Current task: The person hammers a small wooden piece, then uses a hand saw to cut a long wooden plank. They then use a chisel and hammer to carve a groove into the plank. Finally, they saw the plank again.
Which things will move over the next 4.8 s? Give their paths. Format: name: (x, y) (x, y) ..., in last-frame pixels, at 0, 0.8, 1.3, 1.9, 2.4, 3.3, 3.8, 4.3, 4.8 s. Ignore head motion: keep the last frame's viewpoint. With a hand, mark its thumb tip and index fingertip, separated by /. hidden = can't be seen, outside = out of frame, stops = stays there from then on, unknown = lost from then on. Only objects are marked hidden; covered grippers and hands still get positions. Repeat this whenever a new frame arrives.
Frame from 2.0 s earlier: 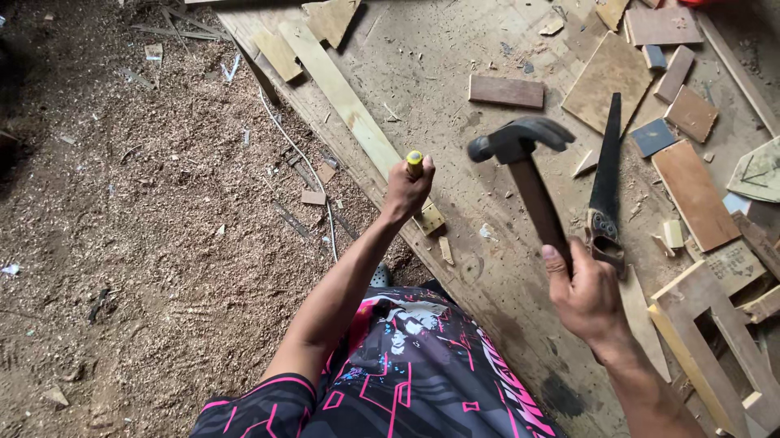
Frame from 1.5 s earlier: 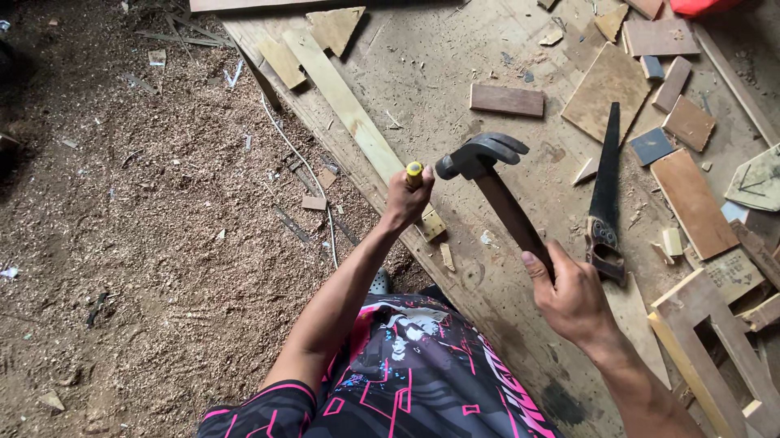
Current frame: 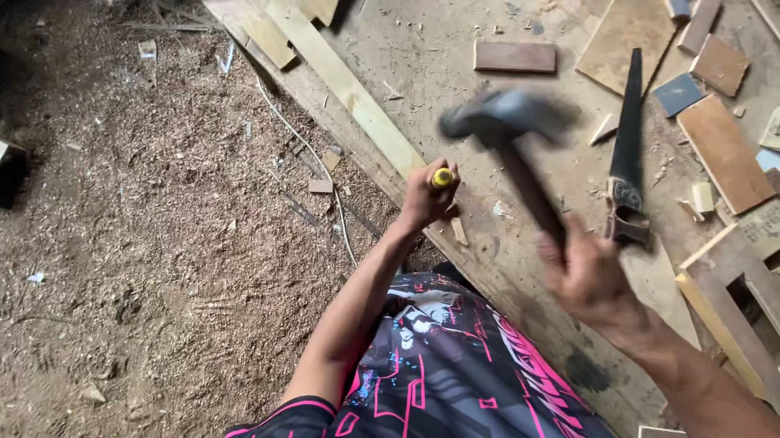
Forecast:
claw hammer with dark wooden handle: (531, 189) (634, 249) (609, 227) stops
yellow-handled chisel: (441, 183) (563, 235) stops
hand saw: (628, 152) (628, 152) (628, 152) (665, 145) (596, 91) (412, 166) (409, 164) (402, 165) (396, 164)
long pale plank with arrow-shaped end piece: (357, 103) (357, 103) (357, 103) (392, 135) (322, 191) (292, 218) (286, 216) (284, 217) (292, 230)
left hand: (457, 175)/(452, 179) (531, 306)/(540, 303) (450, 182)/(482, 165) (404, 157)/(416, 140) (372, 183)/(352, 174) (320, 201)/(306, 184) (319, 197)/(304, 187) (321, 200)/(308, 189) (342, 196)/(318, 191)
right hand: (539, 234)/(556, 233) (606, 282)/(621, 286) (638, 256)/(649, 231) (644, 209)/(662, 210) (620, 160)/(608, 169) (467, 198)/(463, 212) (463, 199)/(461, 214) (444, 196)/(449, 207) (440, 196)/(446, 207)

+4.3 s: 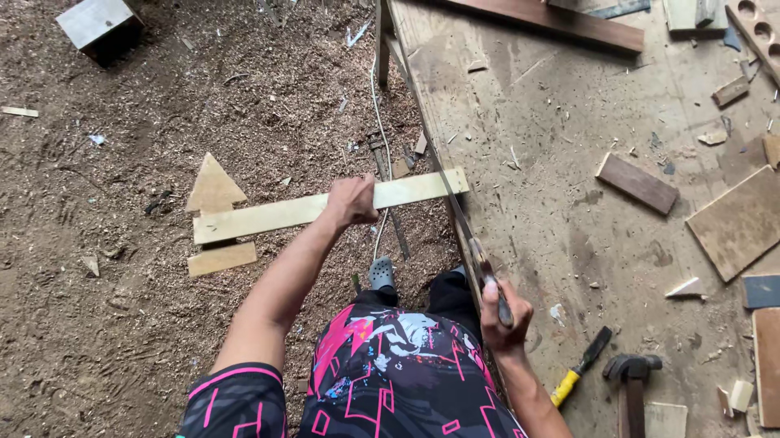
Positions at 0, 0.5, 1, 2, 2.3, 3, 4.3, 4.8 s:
hand saw: (463, 225) (458, 221) (459, 223) (462, 215) (465, 227) (452, 199) (451, 242) (454, 220)
long pale plank with arrow-shaped end piece: (328, 206) (327, 221) (323, 217) (324, 212) (324, 212) (324, 209) (313, 212) (316, 212)
left hand: (367, 208)/(362, 191) (387, 214)/(369, 198) (391, 207)/(366, 198) (392, 202)/(367, 194) (386, 202)/(368, 196) (386, 205)/(370, 193) (366, 166)/(363, 192) (368, 175)/(369, 193)
right hand: (490, 279)/(486, 289) (486, 277)/(483, 287) (493, 287)/(488, 298) (494, 269)/(490, 280) (498, 285)/(490, 296) (482, 259)/(480, 271) (483, 300)/(478, 306) (487, 277)/(480, 290)

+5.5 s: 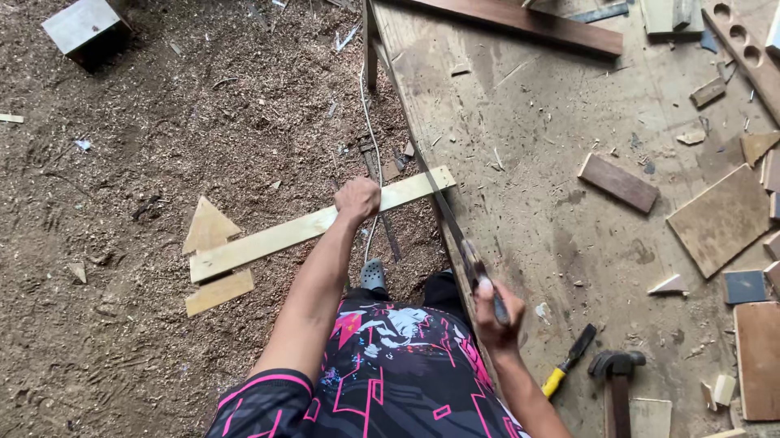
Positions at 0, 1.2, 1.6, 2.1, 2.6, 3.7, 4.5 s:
hand saw: (453, 225) (447, 197) (448, 191) (451, 208) (443, 217) (570, 256) (658, 308)
long pale plank with arrow-shaped end piece: (321, 223) (319, 206) (320, 205) (317, 202) (318, 211) (404, 216) (516, 134)
left hand: (365, 184)/(366, 199) (366, 171)/(366, 183) (369, 168)/(367, 181) (367, 168)/(365, 179) (370, 187)/(367, 194) (477, 230)/(450, 202) (567, 150)/(569, 121)
right hand: (483, 277)/(479, 291) (479, 255)/(476, 270) (481, 255)/(475, 271) (481, 267)/(476, 280) (466, 270)/(464, 284) (571, 341)/(547, 336) (615, 362)/(596, 353)

